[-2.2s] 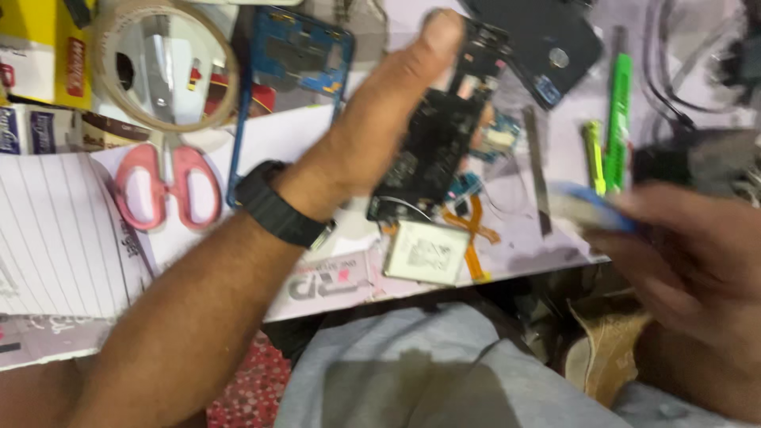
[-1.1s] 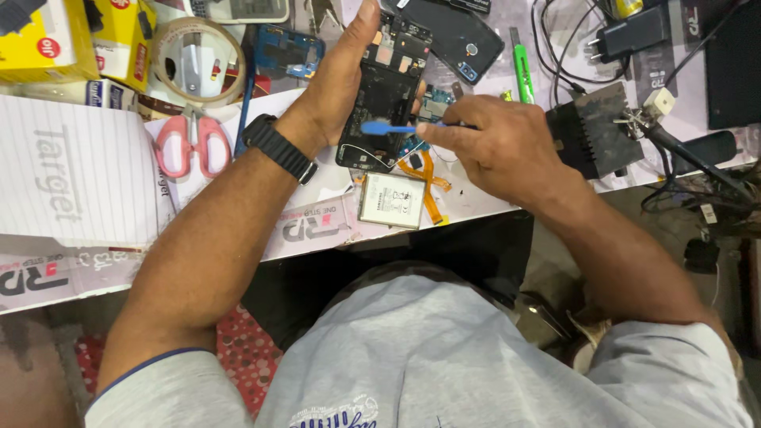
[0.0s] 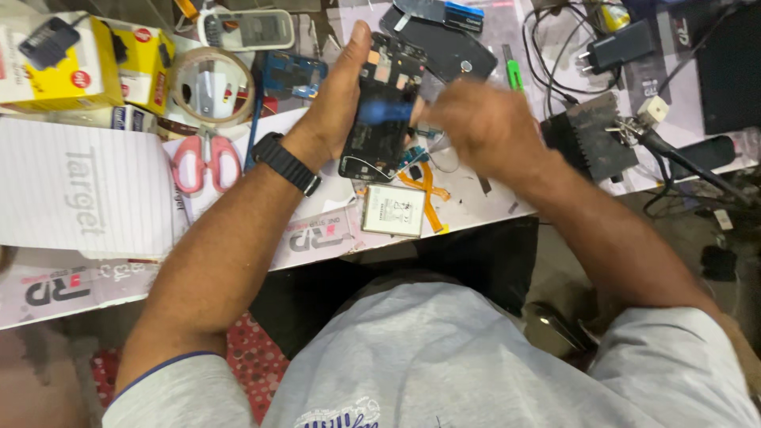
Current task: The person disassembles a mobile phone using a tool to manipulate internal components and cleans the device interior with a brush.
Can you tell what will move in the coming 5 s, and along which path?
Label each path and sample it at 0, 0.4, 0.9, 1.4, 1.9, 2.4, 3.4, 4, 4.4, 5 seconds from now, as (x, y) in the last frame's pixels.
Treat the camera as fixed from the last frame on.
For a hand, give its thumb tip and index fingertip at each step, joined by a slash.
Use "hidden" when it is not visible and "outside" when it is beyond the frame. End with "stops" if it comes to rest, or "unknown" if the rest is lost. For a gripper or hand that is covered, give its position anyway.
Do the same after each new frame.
black opened phone chassis: (383, 105) (385, 106) (384, 107) (386, 111) (390, 110) (385, 120) (389, 115) (390, 117) (404, 114) (395, 109)
blue cleaning brush: (416, 112) (409, 122) (401, 147) (408, 145) (423, 148) (519, 104) (431, 137) (445, 131) (439, 128) (558, 36)
left hand: (357, 17)/(417, 80) (352, 22)/(410, 70) (357, 18)/(416, 71) (363, 26)/(414, 79) (367, 30)/(421, 81) (364, 40)/(416, 91) (373, 36)/(423, 83) (371, 38)/(424, 81) (386, 32)/(436, 86) (374, 25)/(427, 78)
right hand: (445, 115)/(423, 115) (430, 119)/(412, 121) (422, 147)/(410, 151) (438, 140)/(416, 144) (455, 151)/(432, 150) (536, 124)/(539, 106) (472, 148)/(449, 145) (475, 137)/(457, 130) (466, 137)/(439, 121) (560, 59)/(557, 49)

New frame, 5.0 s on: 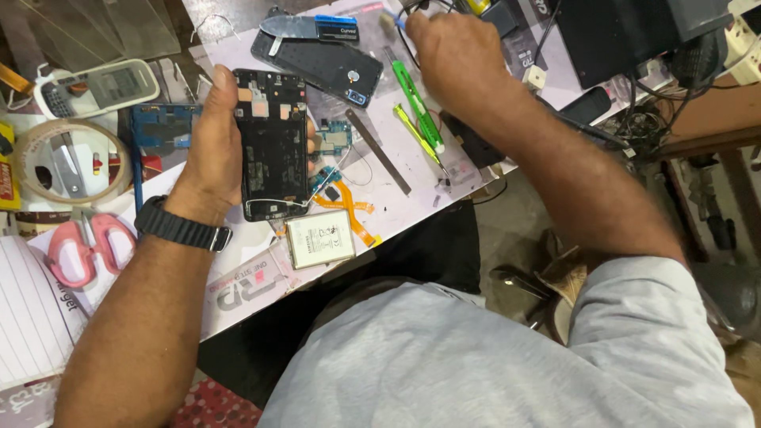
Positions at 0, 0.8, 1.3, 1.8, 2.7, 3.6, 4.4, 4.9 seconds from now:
black opened phone chassis: (272, 145) (275, 146) (271, 145) (273, 140) (271, 143) (277, 151) (248, 137) (271, 145)
blue cleaning brush: (414, 26) (424, 47) stops
flat metal scraper blade: (378, 152) (378, 152) (383, 143) (377, 127) (320, 184) (437, 246) (494, 234) (351, 176)
left hand: (211, 66)/(297, 102) (218, 62)/(302, 103) (212, 63)/(299, 101) (216, 67)/(297, 89) (221, 80)/(296, 92) (229, 95)/(294, 119) (211, 62)/(272, 83) (248, 88)/(295, 103)
right hand: (428, 45)/(422, 36) (402, 150)/(384, 125) (397, 142)/(394, 135) (355, 142)/(360, 130) (320, 187)/(311, 175) (431, 244)/(429, 240) (483, 242)/(480, 232) (338, 160)/(334, 157)

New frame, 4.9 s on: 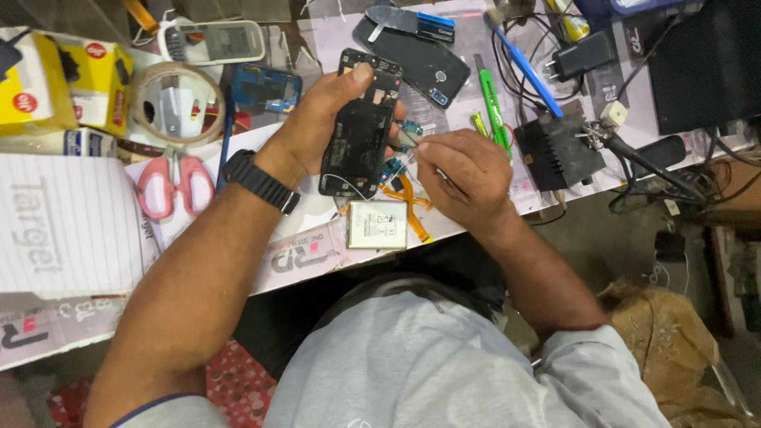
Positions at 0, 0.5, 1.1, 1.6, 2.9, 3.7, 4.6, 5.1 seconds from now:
flat metal scraper blade: (440, 170) (434, 173) (387, 179) hidden (398, 180) (396, 174) (399, 170) (397, 176)
left hand: (361, 67)/(390, 92) (352, 75)/(392, 54) (348, 74)/(381, 54) (336, 63)/(378, 39) (362, 63)/(391, 48) (360, 51)/(390, 58) stops
right hand: (420, 153)/(424, 149) (406, 166)/(412, 156) (374, 189)/(370, 164) (643, 116)/(670, 95) (383, 167)/(389, 161) (384, 164)/(387, 154) (388, 156)/(388, 149) (386, 168)/(383, 158)

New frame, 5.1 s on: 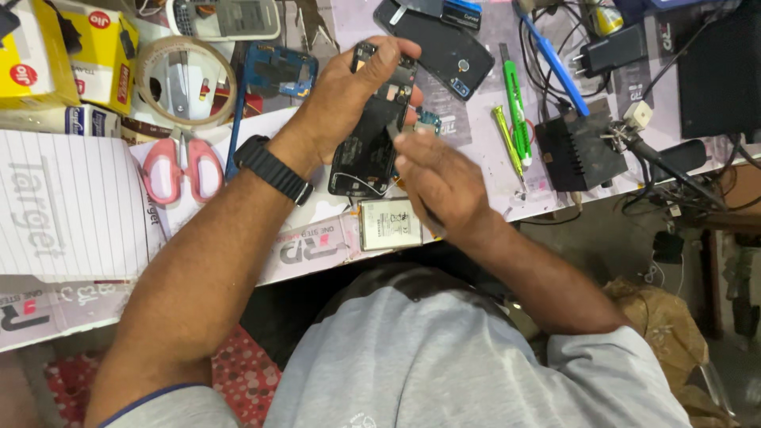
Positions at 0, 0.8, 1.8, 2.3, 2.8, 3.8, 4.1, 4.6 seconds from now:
flat metal scraper blade: (416, 181) (421, 180) (462, 119) (467, 112) (459, 121) (467, 110) (460, 121) (446, 128)
right hand: (405, 170)/(404, 161) (410, 167)/(410, 162) (437, 121)/(448, 112) (439, 117)/(451, 112) (430, 123)/(447, 118) (436, 112)/(451, 105) (431, 125)/(447, 120) (416, 136)/(427, 130)

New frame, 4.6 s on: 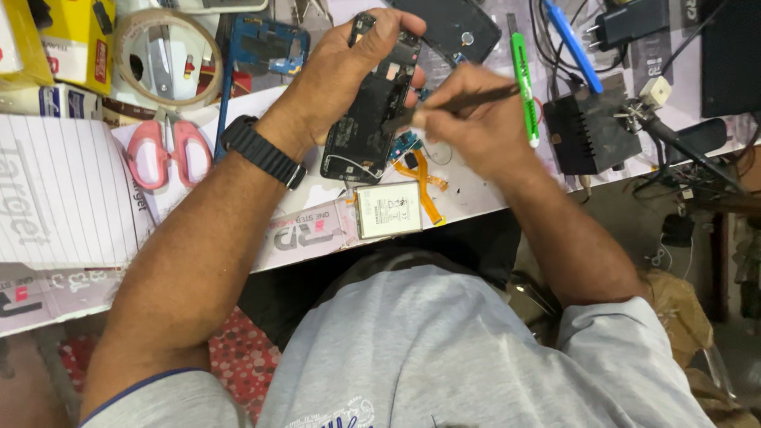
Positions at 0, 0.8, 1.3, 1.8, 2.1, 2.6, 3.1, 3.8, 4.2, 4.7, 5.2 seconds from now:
flat metal scraper blade: (452, 106) (438, 119) (450, 95) (424, 88) (426, 68) (415, 84) (418, 58) (431, 43) (419, 50) (413, 52) (416, 58)
left hand: (390, 16)/(420, 32) (378, 13)/(413, 29) (375, 16)/(411, 37) outside/(424, 30) outside/(425, 34) outside/(423, 25) outside/(419, 24) outside/(413, 23) outside/(393, 34) outside/(417, 20) outside/(405, 25)
right hand: (420, 115)/(432, 108) (407, 133)/(420, 127) (414, 107)/(430, 101) (389, 100)/(405, 90) (391, 83)/(406, 74) (383, 100)/(401, 94) (375, 92)/(389, 62) (382, 55)/(403, 46) (375, 74)/(391, 63) (367, 73)/(384, 53) (373, 78)/(388, 71)

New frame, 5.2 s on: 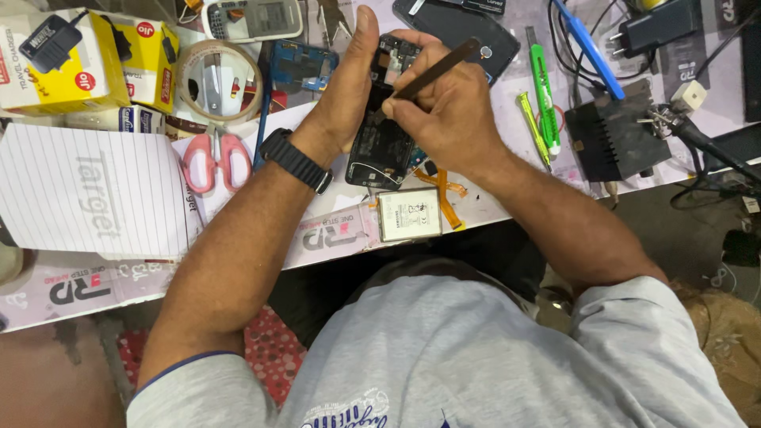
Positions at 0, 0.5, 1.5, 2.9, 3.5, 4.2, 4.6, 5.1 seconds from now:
flat metal scraper blade: (427, 77) (424, 81) (412, 99) (406, 114) (422, 92) (421, 89) (418, 94) (416, 104)
right hand: (390, 97)/(402, 90) (386, 100)/(399, 94) (381, 121)/(394, 114) (371, 127)/(390, 129) (383, 125)/(398, 120) (383, 110)/(404, 117) (385, 118)/(399, 109) (382, 126)/(396, 121)

